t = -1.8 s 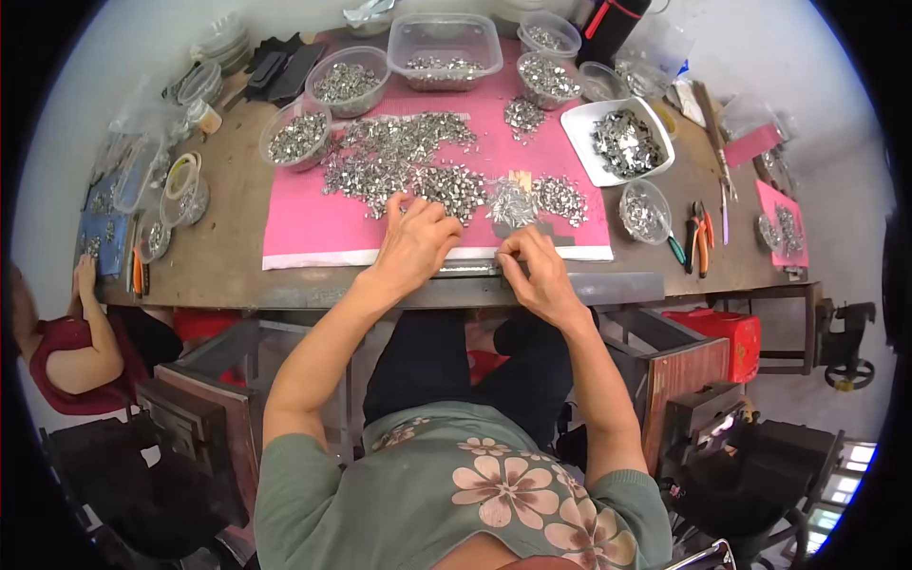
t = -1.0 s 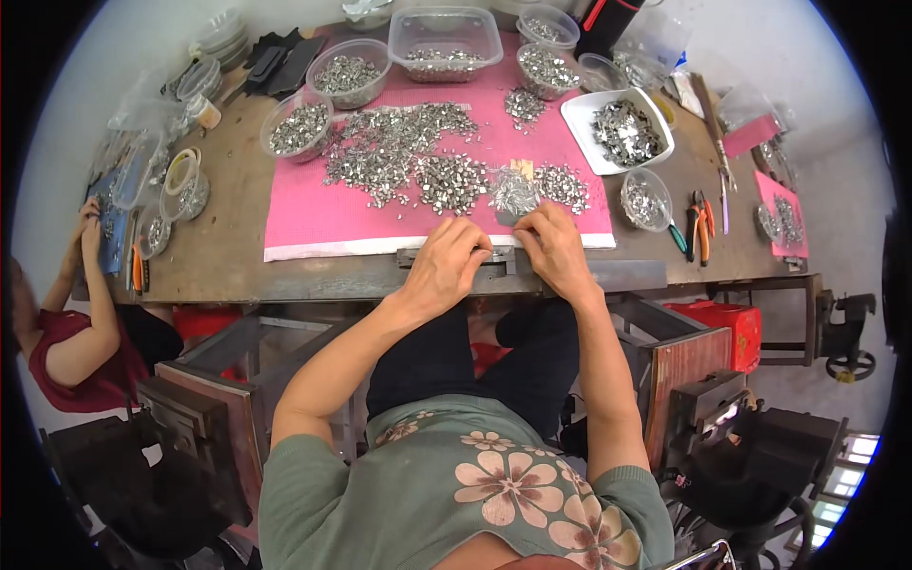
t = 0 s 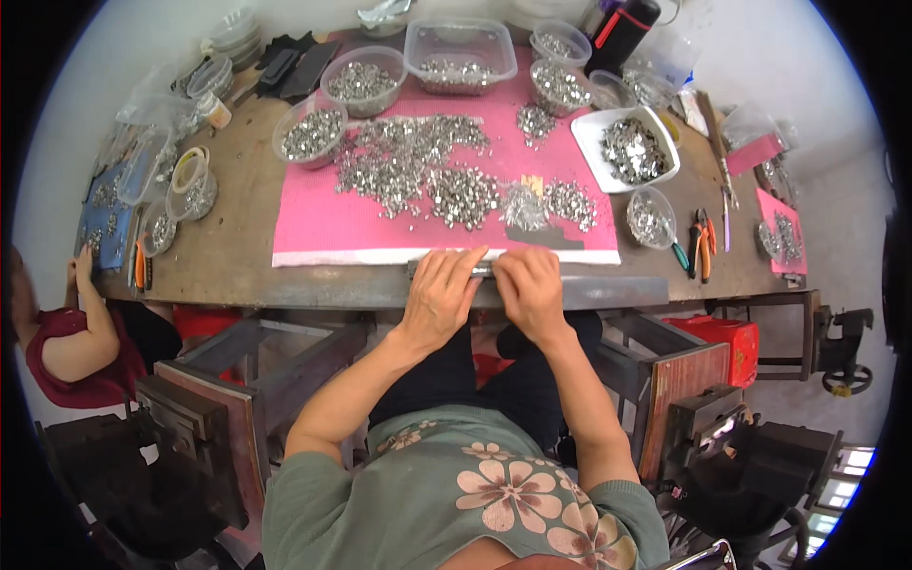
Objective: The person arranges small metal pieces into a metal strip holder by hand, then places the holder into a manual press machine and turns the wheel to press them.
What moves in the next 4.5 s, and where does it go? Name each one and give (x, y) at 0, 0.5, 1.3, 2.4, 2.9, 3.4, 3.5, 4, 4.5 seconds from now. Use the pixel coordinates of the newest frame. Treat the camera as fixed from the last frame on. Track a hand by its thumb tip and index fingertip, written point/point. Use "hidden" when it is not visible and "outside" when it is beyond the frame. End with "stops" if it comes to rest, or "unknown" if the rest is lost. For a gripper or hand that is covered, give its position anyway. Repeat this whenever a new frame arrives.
left hand: (472, 280)/(481, 246) (479, 275)/(484, 246) (477, 156)/(473, 154) (476, 240)/(475, 235) (482, 265)/(481, 261) (479, 267)/(478, 263) (480, 268)/(480, 264) (493, 229)/(490, 223) (495, 222)/(494, 216)
right hand: (500, 271)/(500, 263) (501, 149)/(502, 146) (511, 269)/(514, 265) (502, 223)/(504, 216) (523, 233)/(525, 229) (531, 238)/(533, 232) (532, 238)/(533, 233) (543, 237)/(544, 232) (543, 237)/(544, 231)

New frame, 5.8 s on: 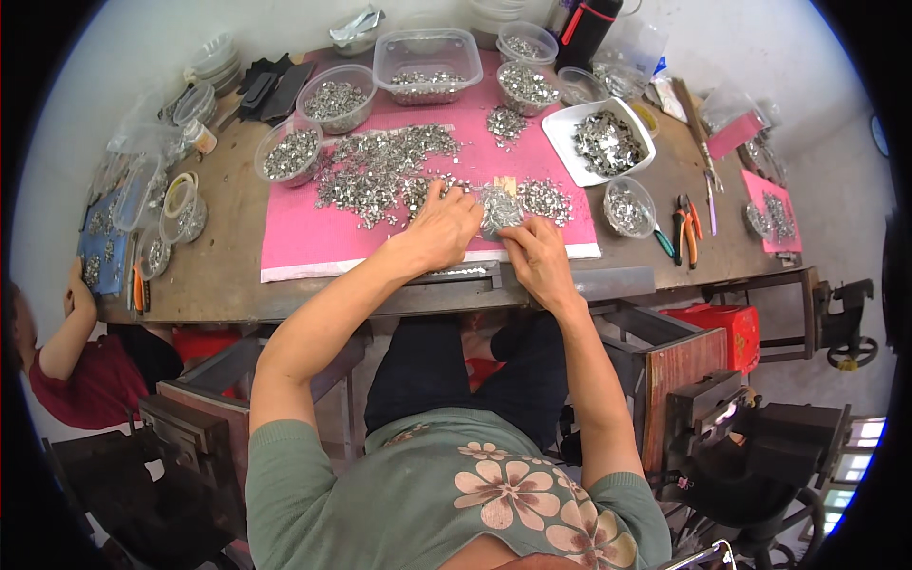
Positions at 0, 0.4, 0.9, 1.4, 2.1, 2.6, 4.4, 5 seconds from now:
left hand: (463, 229)/(470, 219) (463, 234)/(471, 224) (475, 233)/(479, 225) (481, 230)/(481, 222) (464, 234)/(478, 223) (473, 231)/(475, 232) (459, 248)/(459, 238) (466, 230)/(469, 220)
right hand: (509, 242)/(504, 233) (496, 234)/(497, 226) (499, 233)/(498, 228) (496, 236)/(498, 228) (508, 236)/(508, 230) (518, 270)/(517, 262) (489, 231)/(493, 228) (498, 233)/(499, 227)

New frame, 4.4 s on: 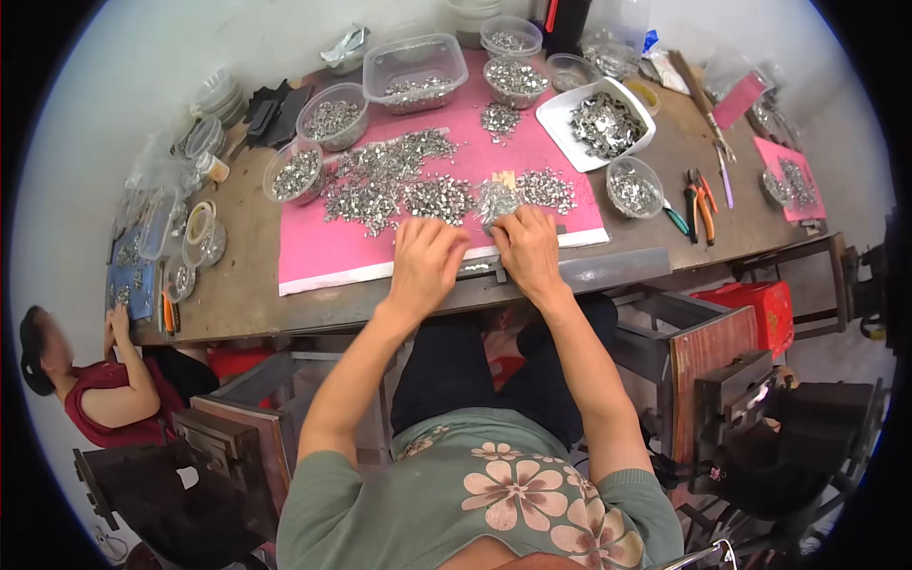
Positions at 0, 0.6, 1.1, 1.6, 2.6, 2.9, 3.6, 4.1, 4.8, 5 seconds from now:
left hand: (463, 247)/(462, 238) (472, 230)/(475, 219) (476, 241)/(482, 231) (467, 265)/(475, 245) (465, 279)/(464, 255) (466, 277)/(466, 254) (360, 212)/(354, 187) (368, 189)/(370, 184) (376, 240)/(378, 232) (378, 249)/(375, 242)
right hand: (494, 228)/(498, 224) (503, 229)/(503, 223) (494, 229)/(499, 227) (499, 236)/(502, 231) (486, 264)/(489, 260) (488, 263)/(484, 255) (421, 178)/(416, 169) (404, 183)/(406, 181) (437, 239)/(433, 232) (440, 244)/(438, 236)

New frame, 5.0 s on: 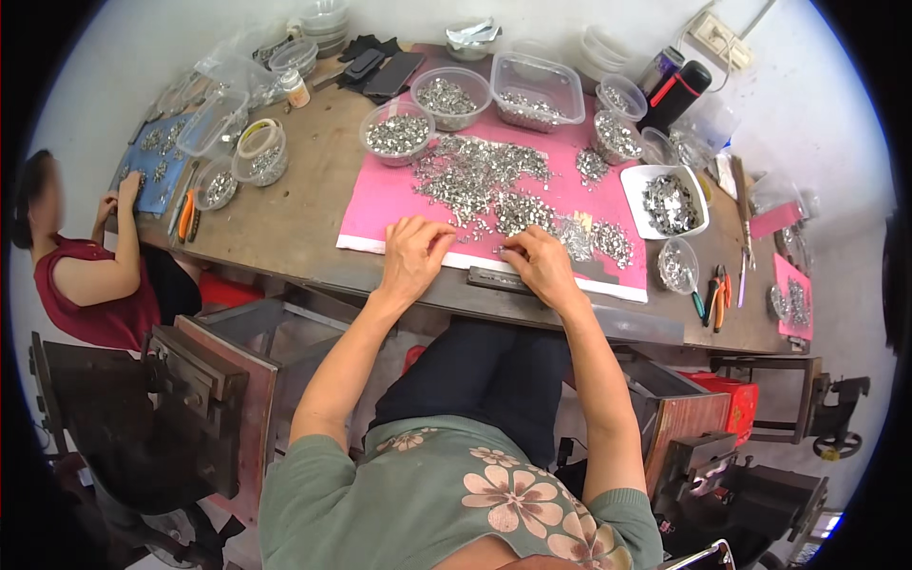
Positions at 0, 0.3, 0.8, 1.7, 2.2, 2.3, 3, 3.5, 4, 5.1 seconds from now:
left hand: (450, 236)/(449, 229) (457, 242)/(456, 236) (473, 261)/(474, 257) (497, 280)/(499, 273) (493, 291)/(499, 273) (485, 284)/(490, 267) (459, 241)/(461, 236) (458, 240)/(458, 233) (502, 276)/(503, 271) (487, 247)/(489, 241)
right hand: (507, 253)/(507, 245) (518, 247)/(520, 244) (526, 255)/(525, 251) (525, 275)/(531, 269) (518, 279)/(523, 275) (516, 280)/(520, 275) (516, 259)/(515, 255) (522, 255)/(532, 256) (524, 259)/(523, 257) (522, 282)/(527, 278)

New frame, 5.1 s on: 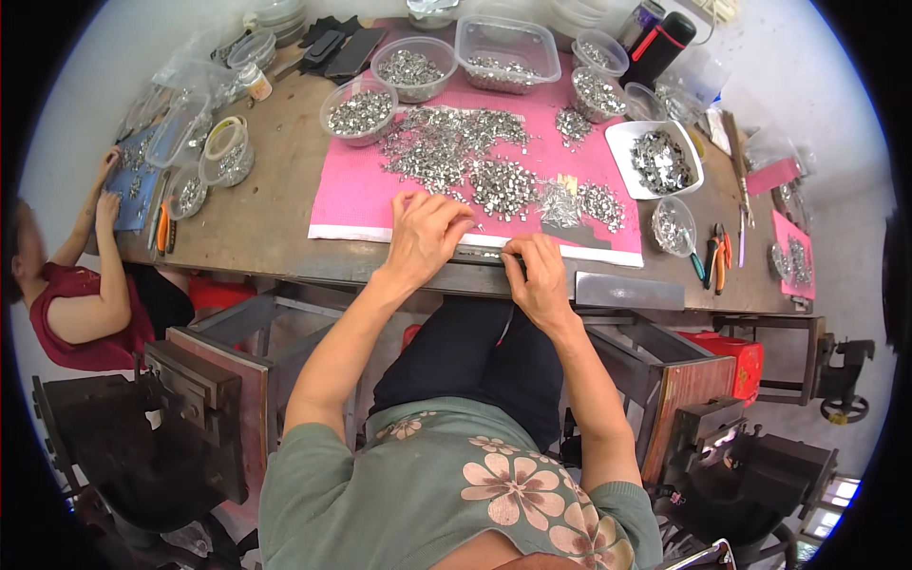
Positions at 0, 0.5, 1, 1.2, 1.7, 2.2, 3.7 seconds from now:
left hand: (466, 222)/(467, 215) (465, 221)/(465, 217) (461, 225)/(464, 220) (462, 225)/(463, 221) (459, 228)/(460, 224) (457, 226)/(457, 220) (506, 259)/(507, 252)
right hand: (506, 255)/(511, 250) (486, 222)/(484, 215) (497, 226)/(499, 222) (515, 245)/(518, 240) (512, 258)/(513, 252) (479, 219)/(479, 216) (522, 256)/(524, 252)

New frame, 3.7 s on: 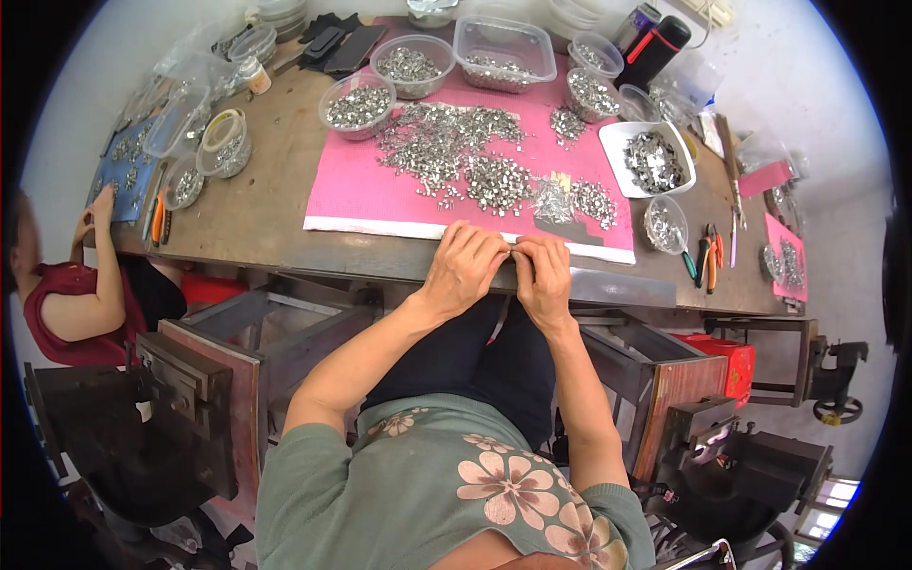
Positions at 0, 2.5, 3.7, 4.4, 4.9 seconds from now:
dark metal strip holder: (494, 252) (491, 247) (690, 404) (691, 420) (696, 434)
left hand: (501, 254)/(502, 246) (506, 252)/(511, 231) (685, 369)/(705, 356) (706, 416)/(715, 407) (667, 456)/(707, 417)

